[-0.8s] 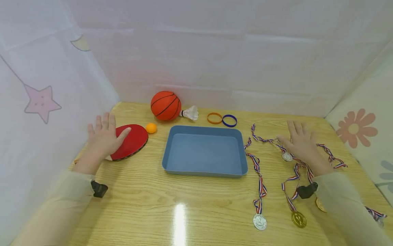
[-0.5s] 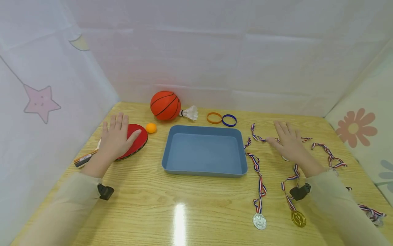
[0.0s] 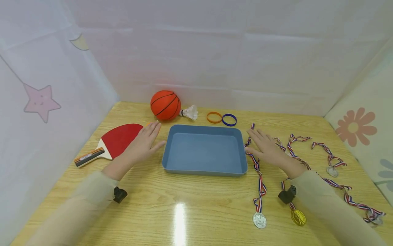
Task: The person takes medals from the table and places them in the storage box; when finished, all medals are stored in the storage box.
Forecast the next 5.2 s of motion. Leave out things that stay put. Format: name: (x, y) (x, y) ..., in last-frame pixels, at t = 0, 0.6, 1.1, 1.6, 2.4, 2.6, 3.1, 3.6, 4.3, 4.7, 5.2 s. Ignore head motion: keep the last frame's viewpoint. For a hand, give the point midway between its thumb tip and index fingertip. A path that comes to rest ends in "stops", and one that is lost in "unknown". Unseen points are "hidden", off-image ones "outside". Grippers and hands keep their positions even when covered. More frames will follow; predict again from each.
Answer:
blue storage tray: (205, 151) (205, 151) (202, 154) (200, 162) stops
silver medal with striped ribbon: (260, 220) (260, 220) (260, 220) (260, 220) (260, 220) (260, 220) (261, 221) (263, 212) (281, 157) (287, 128) (283, 99)
left hand: (157, 134) (164, 141) (162, 145) (157, 153) (156, 155) unknown
right hand: (241, 139) (237, 147) (236, 151) unknown

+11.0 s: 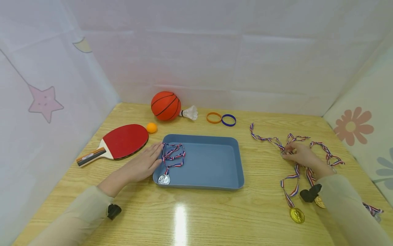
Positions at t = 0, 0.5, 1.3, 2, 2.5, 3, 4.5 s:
silver medal with striped ribbon: (286, 154) (285, 154) (286, 152) (286, 132) (283, 118) (247, 119) (179, 178)
right hand: (278, 152) (277, 153) (280, 147) (280, 127) (278, 113) (241, 113) (171, 173)

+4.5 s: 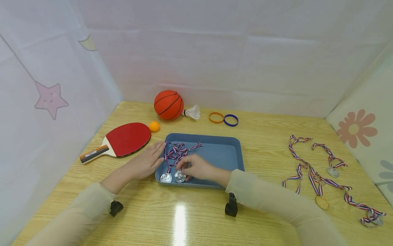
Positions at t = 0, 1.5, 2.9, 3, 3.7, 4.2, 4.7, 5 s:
silver medal with striped ribbon: (333, 172) (333, 172) (333, 172) (333, 172) (333, 172) (337, 173) (340, 173) (342, 169)
right hand: (174, 172) (177, 171) (283, 137) (295, 138) (325, 162) (328, 169) (331, 167) (334, 164)

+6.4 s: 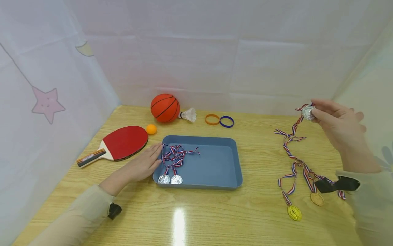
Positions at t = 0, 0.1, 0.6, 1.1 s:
silver medal with striped ribbon: (309, 113) (301, 109) (252, 120) (217, 134)
right hand: (308, 105) (300, 103) (248, 113) (211, 127)

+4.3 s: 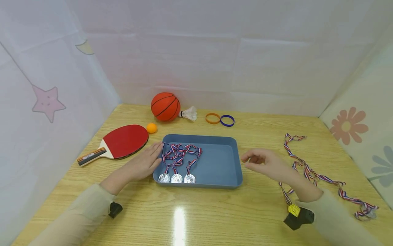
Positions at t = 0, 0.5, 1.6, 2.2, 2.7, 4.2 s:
gold medal with striped ribbon: (294, 210) (294, 210) (297, 212) (300, 192) (308, 160) (214, 142)
right hand: (238, 164) (277, 184) (284, 202) (288, 179) (295, 148) (204, 133)

